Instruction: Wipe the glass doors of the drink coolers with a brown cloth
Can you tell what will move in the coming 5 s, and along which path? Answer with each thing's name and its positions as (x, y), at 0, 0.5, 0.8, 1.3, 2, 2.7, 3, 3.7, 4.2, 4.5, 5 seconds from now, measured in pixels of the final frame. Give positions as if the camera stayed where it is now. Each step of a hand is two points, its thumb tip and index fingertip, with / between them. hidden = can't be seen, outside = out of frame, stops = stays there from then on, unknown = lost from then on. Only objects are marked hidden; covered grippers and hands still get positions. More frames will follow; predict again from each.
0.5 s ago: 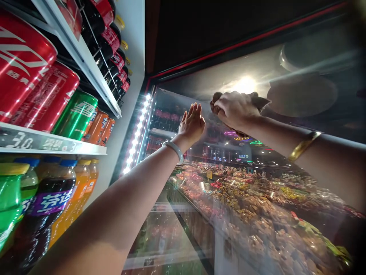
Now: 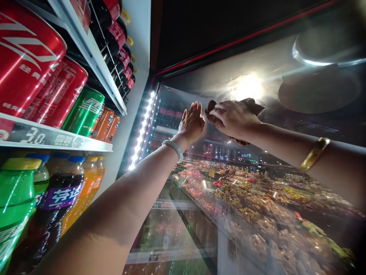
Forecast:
brown cloth: (237, 112) (225, 113) (229, 100) (230, 105) (217, 119) (198, 135) (208, 134) (205, 157) (224, 159) (253, 155) (277, 158)
left hand: (201, 118)/(201, 104) (194, 121)/(195, 106) (193, 123)/(194, 109) (190, 127)/(192, 112) (184, 132)/(185, 118) (179, 142)/(179, 128) (176, 150)/(176, 135) (184, 158)/(183, 141) (199, 163)/(199, 143) (202, 165)/(203, 144) (216, 165)/(217, 143)
right hand: (212, 118)/(208, 114) (201, 118)/(200, 114) (209, 104)/(210, 100) (209, 107)/(211, 103) (197, 123)/(196, 118) (182, 138)/(179, 134) (189, 139)/(185, 134) (189, 164)/(181, 155) (206, 167)/(198, 155) (229, 159)/(221, 148) (249, 159)/(242, 148)

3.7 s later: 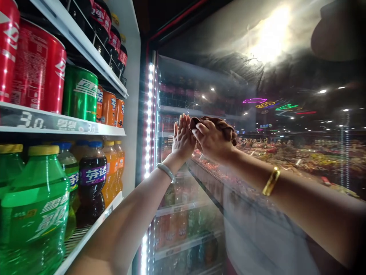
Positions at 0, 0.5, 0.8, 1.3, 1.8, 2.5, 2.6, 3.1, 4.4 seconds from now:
brown cloth: (216, 128) (239, 127) (276, 118) (312, 116) (350, 120) outside outside outside outside
left hand: (194, 133)/(190, 115) (211, 136)/(208, 114) (214, 137)/(213, 114) (230, 135)/(230, 110) (258, 139)/(266, 108) (311, 140)/(317, 104) (325, 145)/(327, 109) outside outside
right hand: (199, 138)/(190, 130) (219, 139)/(208, 127) (245, 127)/(235, 115) (271, 123)/(262, 111) (300, 125)/(288, 111) (338, 118)/(332, 97) (344, 135)/(334, 111) outside outside

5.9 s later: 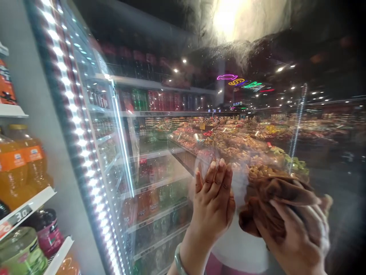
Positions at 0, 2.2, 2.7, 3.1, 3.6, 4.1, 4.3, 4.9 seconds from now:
brown cloth: (274, 202) (182, 182) (168, 180) (162, 193) (147, 197) (143, 199) (134, 196) (134, 207)
left hand: (227, 194)/(230, 170) (160, 195)/(156, 173) (151, 206)/(144, 180) (156, 234)/(156, 188) (155, 197)/(148, 187) (148, 202)/(145, 193) (141, 198)/(134, 188) (139, 205)/(132, 196)
right hand: (253, 204)/(272, 195) (170, 195)/(166, 184) (159, 190)/(153, 178) (160, 223)/(157, 195) (164, 198)/(160, 181) (153, 202)/(149, 187) (153, 202)/(149, 188) (157, 201)/(148, 188)

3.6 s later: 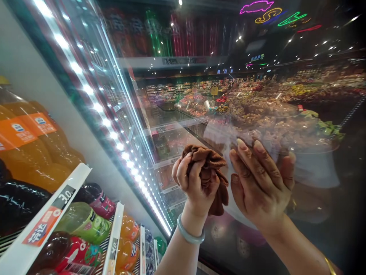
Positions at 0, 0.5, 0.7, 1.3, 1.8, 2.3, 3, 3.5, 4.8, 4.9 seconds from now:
brown cloth: (207, 172) (196, 173) (182, 170) (183, 180) (201, 181) (221, 183) (253, 202) (274, 212) (357, 230) (353, 228)
left hand: (216, 172)/(207, 160) (203, 175)/(197, 166) (190, 171)/(182, 161) (187, 178)/(178, 169) (206, 179)/(197, 172) (234, 190)/(227, 185) (256, 206)/(259, 205) (274, 214)/(281, 213) outside/(342, 216) (332, 246)/(333, 212)
right hand: (233, 173)/(231, 153) (211, 176)/(205, 160) (209, 175)/(206, 161) (212, 174)/(204, 161) (231, 183)/(228, 165) (244, 185)/(236, 169) (271, 196)/(266, 182) (304, 203)/(317, 189) (351, 245)/(353, 247) (348, 245)/(347, 243)

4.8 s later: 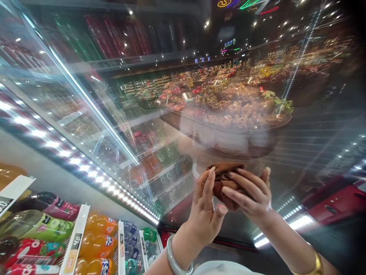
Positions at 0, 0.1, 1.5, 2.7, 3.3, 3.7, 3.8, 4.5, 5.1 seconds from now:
brown cloth: (226, 180) (229, 179) (273, 195) (267, 196) (268, 183) (261, 202) (272, 194) (271, 194) (302, 150)
left hand: (226, 209)/(215, 173) (218, 194)/(213, 172) (251, 207)/(233, 177) (250, 194)/(233, 171) (248, 190)/(233, 167) (249, 200)/(237, 181) (250, 201)/(237, 181) (264, 203)/(243, 171) (284, 186)/(252, 134)
right hand: (230, 191)/(221, 191) (231, 191)/(223, 190) (266, 198)/(267, 199) (263, 196)/(268, 200) (269, 191)/(269, 192) (258, 202)/(258, 203) (272, 198)/(272, 199) (267, 191)/(269, 191) (298, 159)/(298, 149)

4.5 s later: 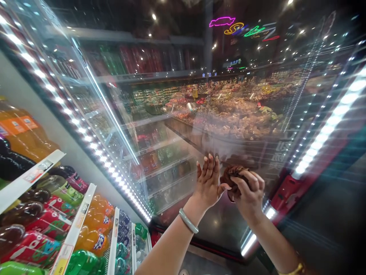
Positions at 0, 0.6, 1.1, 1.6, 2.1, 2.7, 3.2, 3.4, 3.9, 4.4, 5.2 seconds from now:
brown cloth: (236, 180) (243, 141) (248, 125) (238, 113) (223, 107) (206, 115) (182, 109) (173, 107) (161, 97) (149, 91) (145, 113)
left hand: (231, 187)/(217, 161) (230, 162)/(214, 130) (229, 147)/(212, 111) (211, 131)/(190, 95) (201, 130)/(181, 96) (177, 133)/(166, 102) (160, 128)/(147, 97) (158, 130)/(146, 98) (142, 117)/(125, 94) (133, 114)/(115, 92) (129, 117)/(115, 98)
right hand: (234, 179)/(234, 177) (243, 148)/(239, 140) (249, 131)/(244, 119) (242, 118)/(237, 100) (210, 117)/(205, 100) (195, 122)/(189, 109) unknown

